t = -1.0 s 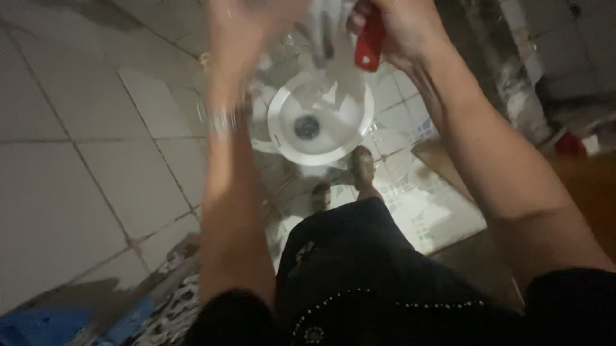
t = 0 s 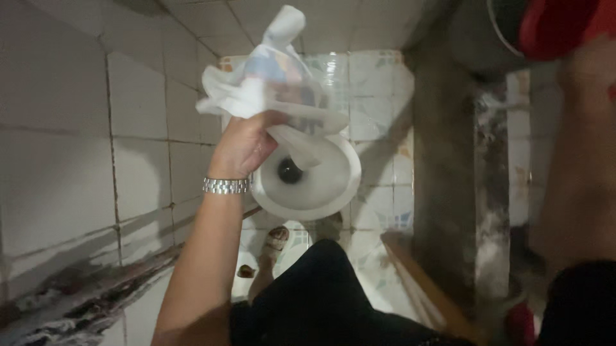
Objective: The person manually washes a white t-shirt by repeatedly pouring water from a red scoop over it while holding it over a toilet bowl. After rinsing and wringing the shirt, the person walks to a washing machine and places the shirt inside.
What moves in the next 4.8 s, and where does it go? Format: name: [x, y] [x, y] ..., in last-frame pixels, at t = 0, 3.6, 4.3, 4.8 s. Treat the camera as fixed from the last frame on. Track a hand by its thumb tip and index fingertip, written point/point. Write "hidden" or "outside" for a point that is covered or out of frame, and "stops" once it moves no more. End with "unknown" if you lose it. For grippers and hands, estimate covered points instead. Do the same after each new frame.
white printed t-shirt: [274, 86] [316, 135] [329, 138] [310, 136]
red plastic scoop: [563, 24] hidden [419, 143] [560, 71]
left hand: [284, 117]/[284, 81] [317, 159]/[301, 115] [289, 141]/[298, 118] [295, 154]/[304, 117]

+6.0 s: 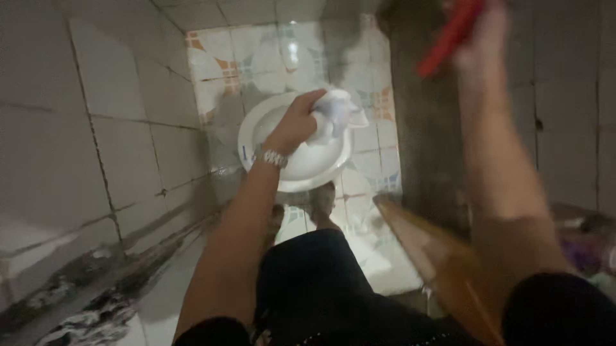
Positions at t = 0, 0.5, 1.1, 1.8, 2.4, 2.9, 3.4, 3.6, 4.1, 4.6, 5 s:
white printed t-shirt: [335, 113] [320, 124] [303, 131] [335, 140] [331, 123] [315, 119] [328, 116] [327, 98] [306, 106] [331, 162] [326, 148]
red plastic scoop: [456, 29] [301, 86] [280, 95] [310, 108] [430, 64] [509, 36] outside hidden hidden hidden hidden
left hand: [318, 121]/[332, 98] [322, 119]/[326, 99] [305, 132]/[312, 106] [340, 134]/[339, 118] [327, 134]/[329, 103] [313, 135]/[313, 103] [326, 135]/[325, 95] [325, 121]/[323, 81] [262, 113]/[305, 117] [330, 159]/[325, 124] [314, 138]/[317, 119]
right hand: outside [324, 58]/[310, 57] [305, 81]/[303, 83] [333, 92]/[324, 93] unknown

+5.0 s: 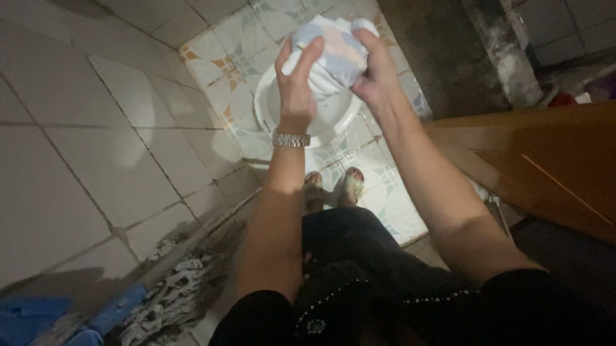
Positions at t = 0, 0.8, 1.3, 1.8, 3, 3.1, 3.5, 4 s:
white printed t-shirt: [329, 56] [325, 52] [341, 76] [316, 50] [303, 109] [303, 108] [398, 103] outside
left hand: [313, 43]/[310, 26] [348, 51]/[346, 53] [346, 85]/[345, 82] [330, 29]/[350, 57] [347, 108]/[328, 104] [347, 103]/[328, 100] [381, 59]/[387, 72] outside
right hand: [355, 33]/[341, 28] [268, 106]/[280, 101] [281, 112]/[278, 105] [277, 100]/[289, 93] [267, 129]/[267, 124] [271, 126]/[273, 119] [408, 151]/[434, 103] unknown

